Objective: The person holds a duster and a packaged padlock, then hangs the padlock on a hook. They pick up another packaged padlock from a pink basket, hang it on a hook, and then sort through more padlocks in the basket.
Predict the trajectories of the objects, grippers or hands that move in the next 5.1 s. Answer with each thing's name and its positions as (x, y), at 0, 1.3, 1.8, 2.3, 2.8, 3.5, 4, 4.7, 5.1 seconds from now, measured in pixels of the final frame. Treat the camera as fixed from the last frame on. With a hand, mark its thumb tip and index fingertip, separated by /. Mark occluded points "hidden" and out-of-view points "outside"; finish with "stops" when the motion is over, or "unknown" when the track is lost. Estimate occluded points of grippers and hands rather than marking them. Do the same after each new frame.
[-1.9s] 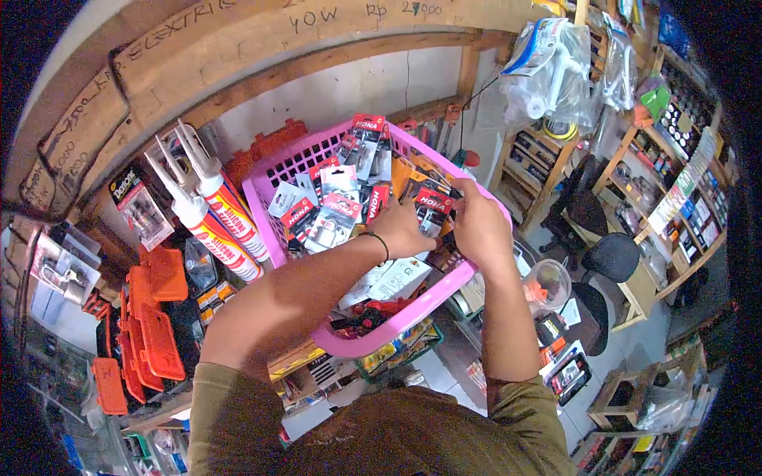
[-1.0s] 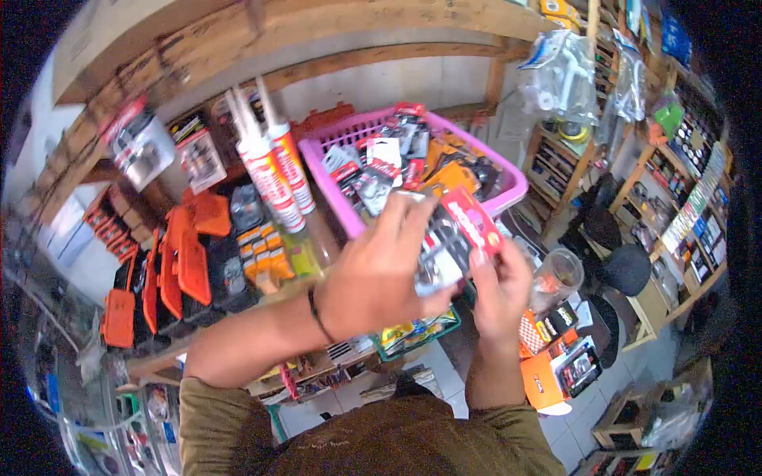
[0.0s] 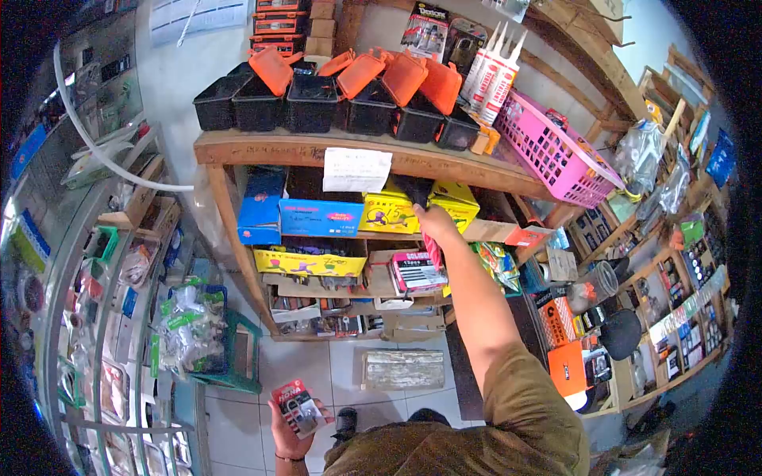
padlock in red HONA package: (299, 408) (501, 335) stops
black feather duster with pink handle: (420, 208) (518, 358) (500, 358) (486, 378) (503, 359) (520, 352) (505, 364) (488, 375) (525, 346)
left hand: (265, 399)/(309, 389) (490, 322)/(507, 314) (485, 312)/(506, 308) (491, 318)/(509, 312) (493, 312)/(514, 309) (496, 315)/(518, 312) (508, 312)/(527, 308) (490, 311)/(511, 310) (485, 316)/(511, 310)
right hand: (413, 212)/(425, 219) (524, 420)/(525, 427) (523, 413)/(521, 420) (517, 419)/(517, 429) stops

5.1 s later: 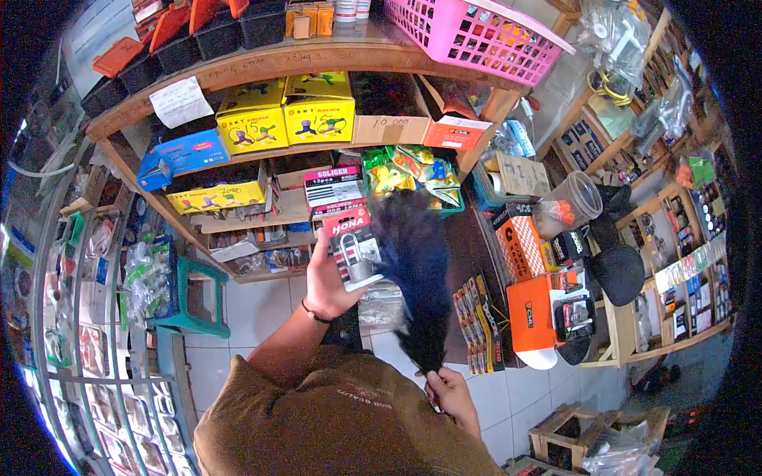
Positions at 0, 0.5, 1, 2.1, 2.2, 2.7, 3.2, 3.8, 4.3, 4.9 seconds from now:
padlock in red HONA package: (355, 250) (347, 244) (336, 253) (347, 249) (351, 245) (347, 256) (350, 248) (354, 233) (354, 239) (354, 246)
black feather duster with pink handle: (417, 276) (402, 276) (388, 282) (409, 269) (356, 309) (385, 292) (405, 276) (362, 302) (383, 289) (351, 311)
left hand: (313, 227)/(366, 219) (314, 223)/(361, 214) (309, 228)/(353, 216) (306, 227)/(358, 219) (319, 227)/(367, 220) (323, 225)/(372, 217) (313, 223)/(362, 214) (325, 217)/(365, 212) (331, 216)/(373, 214) (324, 224)/(369, 219)

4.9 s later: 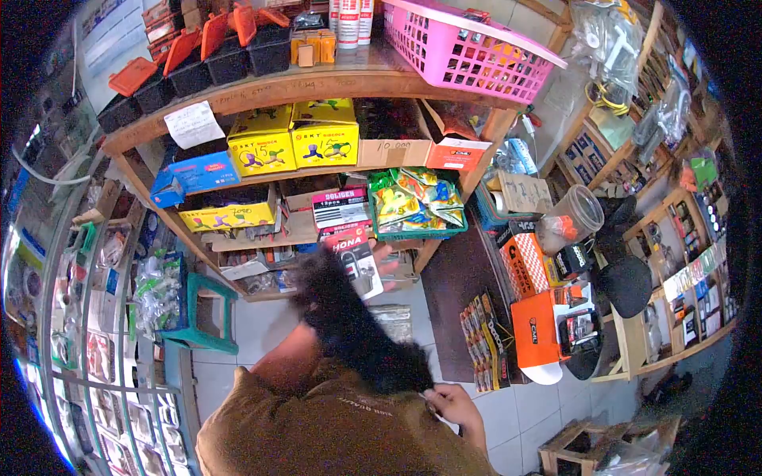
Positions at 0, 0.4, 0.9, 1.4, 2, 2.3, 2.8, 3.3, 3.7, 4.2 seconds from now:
padlock in red HONA package: (356, 264) (344, 273) (339, 269) (344, 261) (343, 262) (342, 263) (347, 252) (357, 259) (348, 261) (349, 259)
black feather duster with pink handle: (355, 327) (383, 309) (387, 315) (364, 311) (369, 302) (386, 299) (379, 299) (361, 314) (398, 296) (400, 287)
left hand: (328, 243)/(370, 239) (326, 246)/(364, 240) (327, 254)/(333, 255) (317, 247)/(360, 240) (323, 237)/(361, 224) (323, 239)/(366, 228) (328, 241)/(364, 227) (327, 240)/(365, 232) (325, 238)/(360, 225) (327, 235)/(363, 223)
right hand: (427, 389)/(433, 404) (422, 386)/(429, 399) (422, 385)/(429, 400) (415, 380)/(414, 387) (414, 379)/(416, 391) (415, 381)/(417, 396) (422, 383)/(422, 399) (415, 384)/(417, 393) (418, 385)/(420, 394) (418, 377)/(423, 387)

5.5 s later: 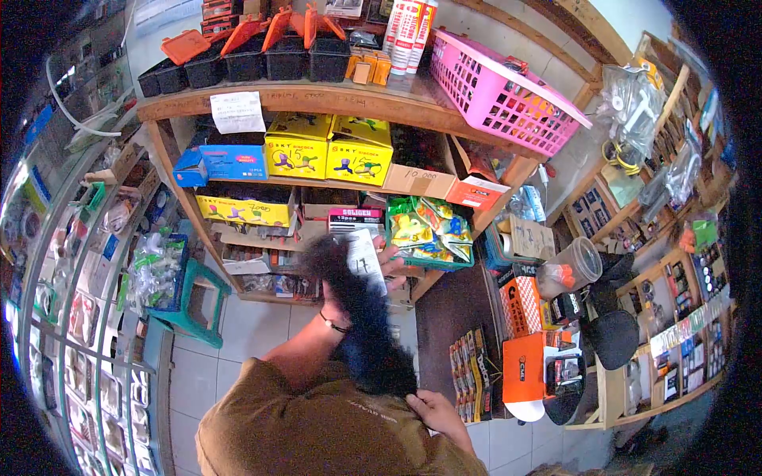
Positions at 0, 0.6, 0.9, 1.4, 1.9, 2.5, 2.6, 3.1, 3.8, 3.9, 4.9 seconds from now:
padlock in red HONA package: (363, 263) (359, 266) (357, 267) (356, 268) (349, 260) (307, 239) (290, 235) (256, 195) (312, 199) (318, 182) (268, 169)
black feather duster with pink handle: (363, 321) (370, 311) (397, 299) (403, 302) (397, 293) (321, 297) (339, 268) (308, 239) (354, 219) (314, 245) (304, 149)
left hand: (336, 243)/(380, 236) (339, 246)/(376, 240) (328, 240)/(374, 231) (330, 244)/(373, 236) (328, 233)/(366, 224) (281, 218)/(319, 208) (270, 209)/(304, 199) (245, 170)/(278, 167) (289, 184)/(317, 170) (299, 166)/(330, 155) (276, 174)/(264, 152)
right hand: (413, 392)/(415, 404) (407, 394)/(409, 408) (405, 391)/(407, 406) (401, 396)/(404, 410) (397, 385)/(399, 402) (363, 377)/(370, 396) (347, 362)/(350, 381) (290, 324)/(287, 344) (375, 304)/(385, 321) (377, 299)/(388, 315) (307, 150)/(325, 128)

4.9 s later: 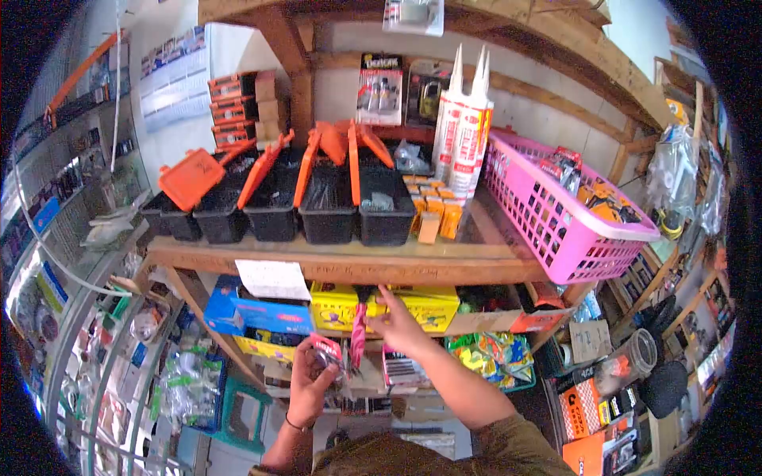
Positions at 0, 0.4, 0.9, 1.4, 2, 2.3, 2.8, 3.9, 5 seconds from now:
padlock in red HONA package: (326, 358) (356, 282) outside outside outside (416, 1) stops
left hand: (337, 368)/(317, 336) (378, 299)/(320, 247) outside outside (423, 11)/outside (437, 36)/outside (320, 455)/(319, 445) (490, 395)/(495, 385) (573, 221)/(569, 213)
right hand: (366, 320)/(382, 286) (392, 348)/(402, 279) (481, 0)/outside (468, 5)/outside (434, 40)/outside (451, 149)/(465, 76) (447, 465)/(452, 455) (638, 295)/(636, 289) (607, 240)/(586, 233)

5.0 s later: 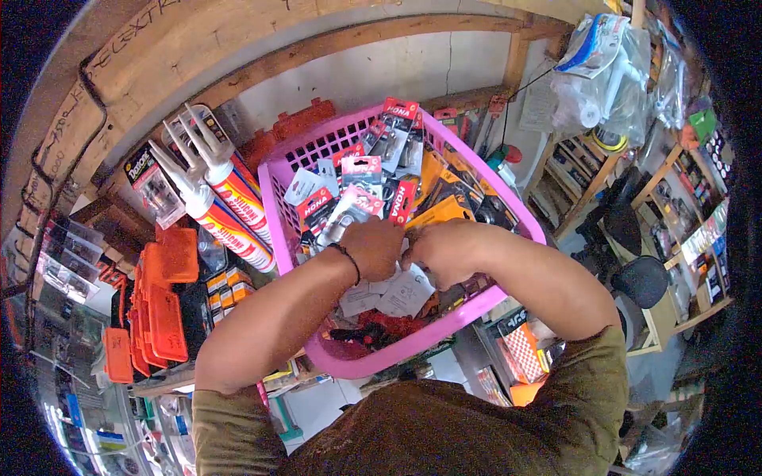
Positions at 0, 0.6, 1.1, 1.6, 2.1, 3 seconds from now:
brass padlock in black package: hidden (420, 258) (430, 232) (426, 230) (402, 226) (412, 207)
left hand: (390, 259)/(390, 238) (361, 248)/(374, 224) (344, 217)/(358, 211) (369, 239)/(386, 206) (376, 213)/(386, 191) (371, 229)/(358, 225)
right hand: (444, 281)/(413, 267) (437, 236)/(436, 228) (436, 210)/(442, 211) (435, 212)/(432, 205) (412, 220)/(415, 212) (423, 193)/(436, 193)

